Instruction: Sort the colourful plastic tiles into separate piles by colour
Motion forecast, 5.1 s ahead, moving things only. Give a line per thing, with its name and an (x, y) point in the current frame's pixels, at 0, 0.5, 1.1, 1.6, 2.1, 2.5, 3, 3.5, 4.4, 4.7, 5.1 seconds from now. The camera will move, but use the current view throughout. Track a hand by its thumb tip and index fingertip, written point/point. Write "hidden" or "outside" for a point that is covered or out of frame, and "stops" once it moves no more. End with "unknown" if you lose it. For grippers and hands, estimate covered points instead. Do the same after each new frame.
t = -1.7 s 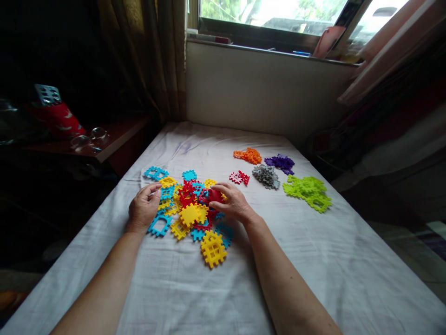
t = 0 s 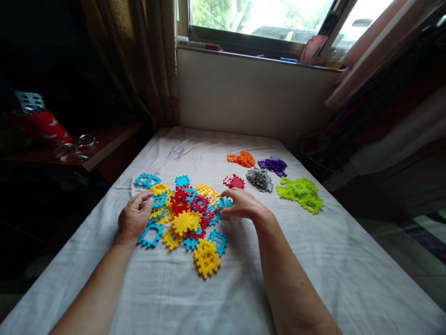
red frame tile: (200, 202) (201, 200) (226, 177) (226, 178) hidden hidden hidden hidden hidden hidden hidden
red lattice tile: hidden hidden (208, 214) (209, 214) (228, 181) (229, 177) (228, 178) (228, 178) hidden hidden hidden
red arch tile: hidden hidden hidden hidden (199, 229) (199, 229) (199, 229) (194, 226) (233, 185) stops
solid yellow tile: (186, 221) (186, 221) (186, 221) (186, 221) (186, 221) (186, 221) (186, 223) (176, 220) (148, 210) stops
yellow window tile: (207, 257) (207, 257) (207, 257) (207, 257) (207, 257) (207, 257) (207, 257) (207, 257) (202, 249) (187, 240) (184, 239)
left hand: (151, 199)/(153, 195) (151, 200)/(153, 195) (150, 199)/(153, 194) (151, 200)/(153, 195) (151, 199)/(153, 195) (150, 199)/(153, 195) (188, 230)/(189, 209) (181, 224)/(182, 208) (203, 256)/(211, 239) (178, 232)/(181, 228) (187, 250)/(192, 232)
right hand: (221, 213)/(219, 198) (202, 208)/(203, 198) (225, 179)/(228, 178) (215, 218)/(211, 211) (230, 190)/(232, 189) (229, 176)/(234, 176) (209, 215)/(208, 211) (200, 232)/(202, 222) (241, 185)/(239, 186) (220, 193)/(218, 194) (187, 222)/(186, 210)

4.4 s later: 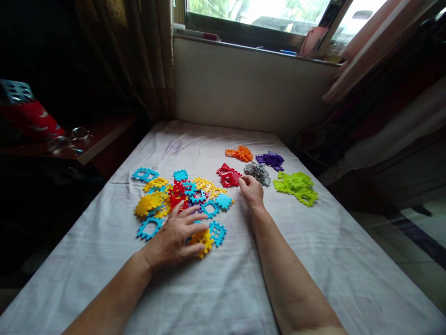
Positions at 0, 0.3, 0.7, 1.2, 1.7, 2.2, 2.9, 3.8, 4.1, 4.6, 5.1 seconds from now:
red plastic tile: hidden hidden hidden (179, 208) (218, 175) (228, 172) hidden hidden hidden hidden hidden
red plastic tile: hidden hidden hidden hidden (178, 194) (178, 194) (225, 172) (225, 171) hidden hidden hidden
red plastic tile: hidden hidden hidden hidden hidden hidden (181, 189) (194, 178) (231, 176) (233, 176) hidden
yellow window tile: (201, 240) (186, 233) (183, 231) (171, 237) stops
blue lattice tile: hidden hidden hidden hidden hidden hidden (188, 190) (188, 190) (188, 190) (188, 192) (175, 201)
left hand: (202, 247)/(210, 231) (176, 225)/(180, 221) (186, 242)/(190, 224) (166, 213)/(169, 209) (170, 208)/(172, 197) (174, 210)/(177, 198) (174, 210)/(177, 199) (174, 210)/(177, 205) (173, 208)/(176, 202) (199, 210)/(202, 197) (168, 214)/(169, 215)
right hand: (239, 179)/(237, 180) (218, 187)/(216, 188) (186, 215)/(184, 203) (178, 219)/(180, 206) (215, 182)/(218, 180) (212, 181)/(211, 180) (220, 175)/(225, 170) (195, 185)/(198, 177) (234, 173)/(238, 174) (211, 209)/(211, 202) (205, 203)/(201, 200)

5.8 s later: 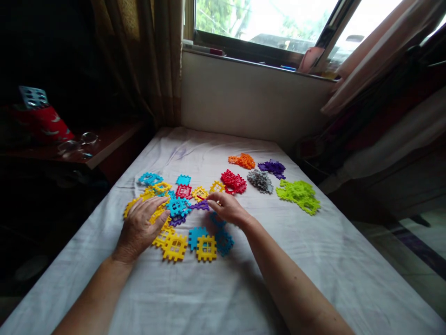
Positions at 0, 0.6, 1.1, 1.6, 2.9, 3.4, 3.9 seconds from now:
red frame tile: (213, 191) (221, 180) (227, 178) (231, 179) hidden hidden hidden
red window tile: (183, 192) (183, 192) (183, 192) (183, 192) (228, 177) stops
red plastic tile: hidden hidden hidden hidden (183, 198) (187, 199) (200, 184)
purple plastic tile: (200, 205) (191, 222) stops
left hand: (168, 212)/(168, 201) (179, 221)/(182, 211) (162, 208)/(165, 203) (145, 201)/(146, 195) (150, 202)/(152, 195) (173, 219)/(175, 208) (172, 219)/(174, 210)
right hand: (206, 201)/(204, 202) (228, 176)/(224, 180) (227, 180)/(225, 178) (203, 192)/(204, 195) (233, 181)/(230, 174) (189, 202)/(185, 201) (205, 185)/(207, 184)

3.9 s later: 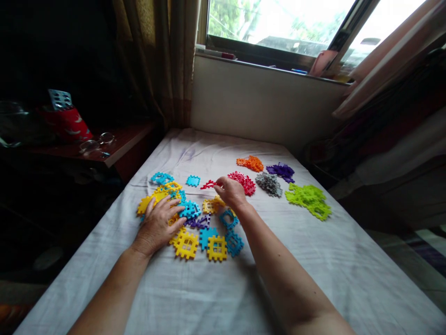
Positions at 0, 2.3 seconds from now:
red plastic tile: (210, 185) (242, 186)
left hand: (183, 218)/(184, 209) outside
right hand: (215, 186)/(216, 185) (240, 216)/(235, 212)

